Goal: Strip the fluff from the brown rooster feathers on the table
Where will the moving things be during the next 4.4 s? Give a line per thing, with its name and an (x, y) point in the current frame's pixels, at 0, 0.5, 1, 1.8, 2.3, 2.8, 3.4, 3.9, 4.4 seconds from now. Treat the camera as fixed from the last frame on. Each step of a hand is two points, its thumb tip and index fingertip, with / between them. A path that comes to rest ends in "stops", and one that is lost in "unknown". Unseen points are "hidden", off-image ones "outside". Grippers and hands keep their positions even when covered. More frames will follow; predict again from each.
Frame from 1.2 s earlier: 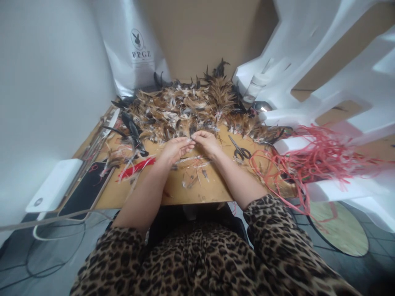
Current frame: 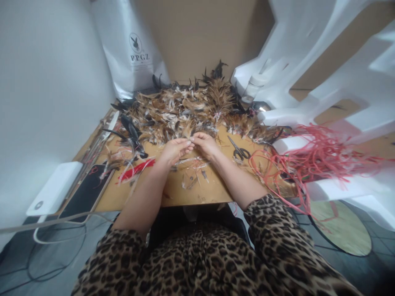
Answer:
left hand: (192, 143)/(192, 143) (180, 135)/(179, 136) (179, 134)/(178, 135) (186, 139)/(186, 138) (176, 134)/(178, 132) (184, 138)/(184, 138) (192, 143)/(190, 144) stops
right hand: (191, 139)/(193, 139) (191, 140)/(191, 139) (193, 149)/(192, 150) (193, 143)/(193, 145) (190, 140)/(191, 136) (193, 135)/(193, 138) (191, 140)/(194, 143) stops

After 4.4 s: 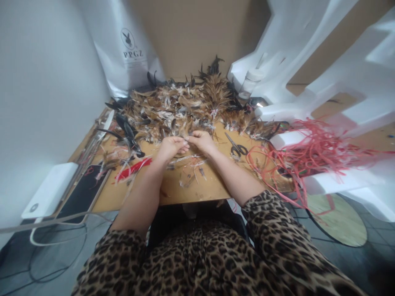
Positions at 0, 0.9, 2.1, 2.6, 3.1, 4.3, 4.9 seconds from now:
left hand: (189, 142)/(188, 144) (186, 139)/(185, 141) (183, 139)/(183, 138) (182, 136)/(182, 136) (187, 138)/(187, 138) (188, 140)/(187, 141) (184, 136)/(184, 138)
right hand: (185, 137)/(190, 141) (199, 127)/(199, 127) (200, 132)/(196, 132) (193, 132)/(192, 132) (188, 133)/(190, 138) (188, 136)/(191, 138) (206, 134)/(206, 135)

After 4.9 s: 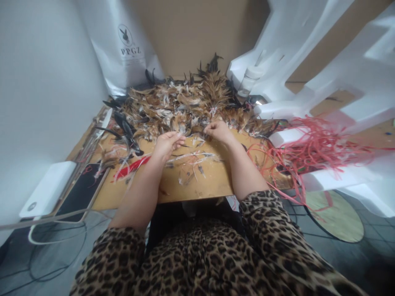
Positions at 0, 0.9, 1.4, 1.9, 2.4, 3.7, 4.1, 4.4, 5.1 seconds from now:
right hand: (205, 131)/(205, 133) (193, 130)/(195, 132) (187, 134)/(188, 134) (186, 133)/(189, 135) (189, 134)/(190, 135) (195, 131)/(198, 132) (194, 129)/(195, 130) (193, 128)/(193, 129) (188, 131)/(191, 134)

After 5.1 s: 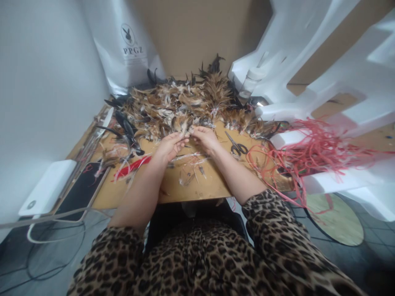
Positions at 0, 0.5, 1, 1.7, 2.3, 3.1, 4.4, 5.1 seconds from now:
left hand: (185, 136)/(185, 135) (187, 137)/(187, 138) (185, 135)/(184, 137) (184, 135)/(182, 136) (188, 137)/(187, 137) (187, 136)/(186, 139) (184, 134)/(183, 135) (176, 131)/(177, 130)
right hand: (190, 131)/(193, 134) (188, 133)/(190, 135) (206, 124)/(205, 125) (202, 126)/(205, 129) (188, 131)/(193, 134) (203, 125)/(203, 126) (200, 131)/(202, 124) (200, 132)/(199, 127)

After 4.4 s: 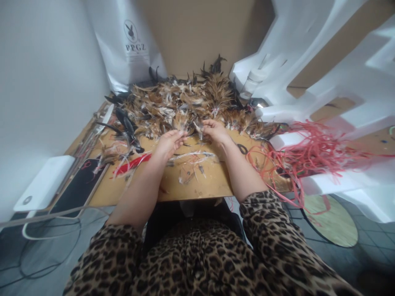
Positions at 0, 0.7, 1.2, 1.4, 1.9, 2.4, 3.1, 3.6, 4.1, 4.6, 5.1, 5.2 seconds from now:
left hand: (184, 133)/(183, 133) (177, 129)/(178, 128) (184, 135)/(183, 135) (181, 132)/(178, 133) (180, 131)/(177, 132) (187, 135)/(186, 135) (191, 138)/(190, 140) (191, 138)/(190, 140) (184, 132)/(183, 135) stops
right hand: (201, 130)/(203, 123) (200, 131)/(200, 126) (204, 127)/(202, 124) (205, 135)/(203, 134) (204, 139)/(204, 140) (192, 132)/(196, 133) (189, 133)/(193, 134) (190, 133)/(192, 134) (200, 138)/(202, 139) (201, 139)/(200, 140) (198, 143)/(197, 143) (197, 141)/(196, 142)

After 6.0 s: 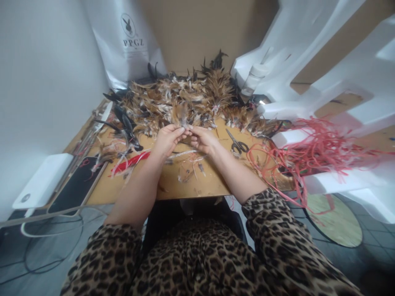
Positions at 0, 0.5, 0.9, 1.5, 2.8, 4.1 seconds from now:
bunch of brown rooster feathers: (181, 118) (183, 120) (185, 123) (184, 124) (185, 125) (188, 124)
left hand: (185, 129)/(185, 128) (185, 130)/(183, 132) (187, 133)/(186, 135) (190, 137)/(189, 138) stops
right hand: (189, 126)/(189, 129) (192, 123)/(197, 132) (191, 126)/(197, 134) (188, 129)/(190, 135) (191, 132)/(192, 133) (188, 132)/(193, 137)

